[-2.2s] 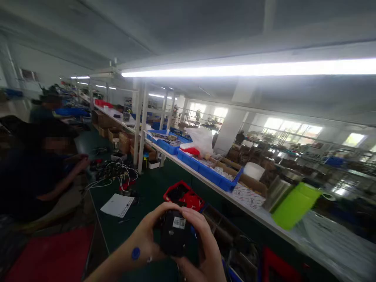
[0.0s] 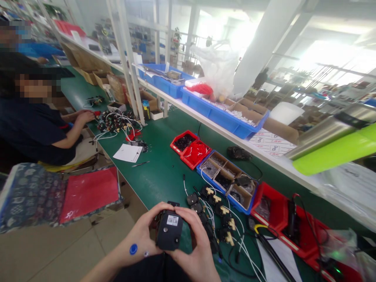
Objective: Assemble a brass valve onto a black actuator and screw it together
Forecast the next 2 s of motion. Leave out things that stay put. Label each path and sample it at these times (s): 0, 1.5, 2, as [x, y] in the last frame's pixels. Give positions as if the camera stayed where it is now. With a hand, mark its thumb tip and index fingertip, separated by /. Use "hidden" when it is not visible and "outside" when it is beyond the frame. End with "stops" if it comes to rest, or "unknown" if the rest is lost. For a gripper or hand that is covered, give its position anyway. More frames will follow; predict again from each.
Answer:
black actuator with brass valve and white cable: [169, 230] outside outside
left hand: [168, 247]/[173, 213] outside outside
right hand: [166, 243]/[174, 215] outside outside

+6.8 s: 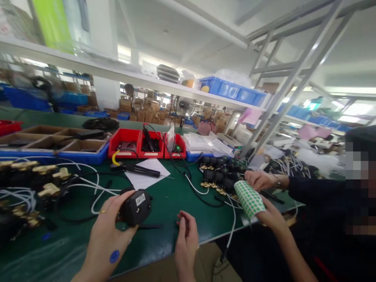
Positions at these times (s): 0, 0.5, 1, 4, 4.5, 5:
black actuator with brass valve and white cable: [135, 208] [133, 192] [131, 180] [105, 200] [87, 223] [77, 229]
right hand: [184, 219]/[181, 214] [181, 218]/[180, 211] [235, 200]/[227, 205] unknown

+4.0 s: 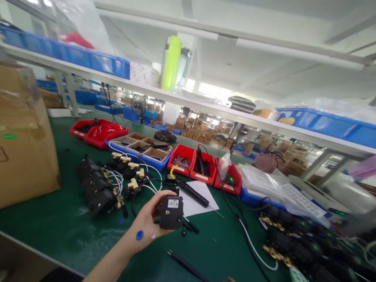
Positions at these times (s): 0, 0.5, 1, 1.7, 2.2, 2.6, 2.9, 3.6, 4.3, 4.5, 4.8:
black actuator with brass valve and white cable: [171, 212] [160, 233] [157, 238] [154, 261] [148, 275] [151, 270] [151, 268] [149, 272] [148, 275] stops
left hand: [178, 230]/[174, 197] [161, 254]/[169, 212] [153, 262]/[164, 215] outside/[160, 233] outside/[152, 252] outside/[154, 248] outside/[153, 249] outside/[151, 251] outside/[150, 253] outside/[150, 253] outside/[149, 254]

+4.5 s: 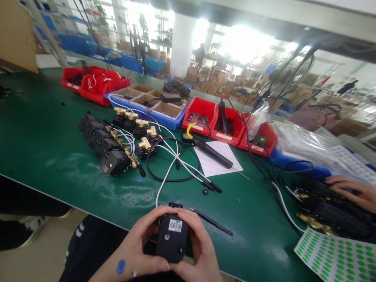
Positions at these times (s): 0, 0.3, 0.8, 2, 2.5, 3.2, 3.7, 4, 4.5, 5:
black actuator with brass valve and white cable: [172, 237] [171, 238] [171, 238] hidden [171, 219] [169, 208] [173, 215] [176, 218] [185, 208] [186, 211]
right hand: [164, 268]/[178, 218] [163, 267]/[177, 219] [164, 268]/[177, 219] [230, 229]/[227, 212] [182, 250]/[182, 205] [174, 232]/[173, 205] [204, 220]/[193, 205] [219, 221]/[210, 218] [219, 200]/[211, 194] [217, 194]/[207, 194]

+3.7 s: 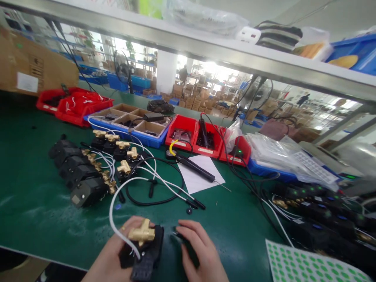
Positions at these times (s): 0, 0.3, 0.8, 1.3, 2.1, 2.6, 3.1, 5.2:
black actuator with brass valve and white cable: [155, 244] [158, 248] [169, 234] [170, 236] [170, 236] [168, 237] [169, 234] hidden
right hand: [188, 245]/[174, 231] [205, 243]/[196, 241] [204, 220]/[196, 214] [202, 213]/[192, 214] [189, 218]/[185, 223] [206, 209]/[199, 204] [195, 209]/[190, 207] unknown

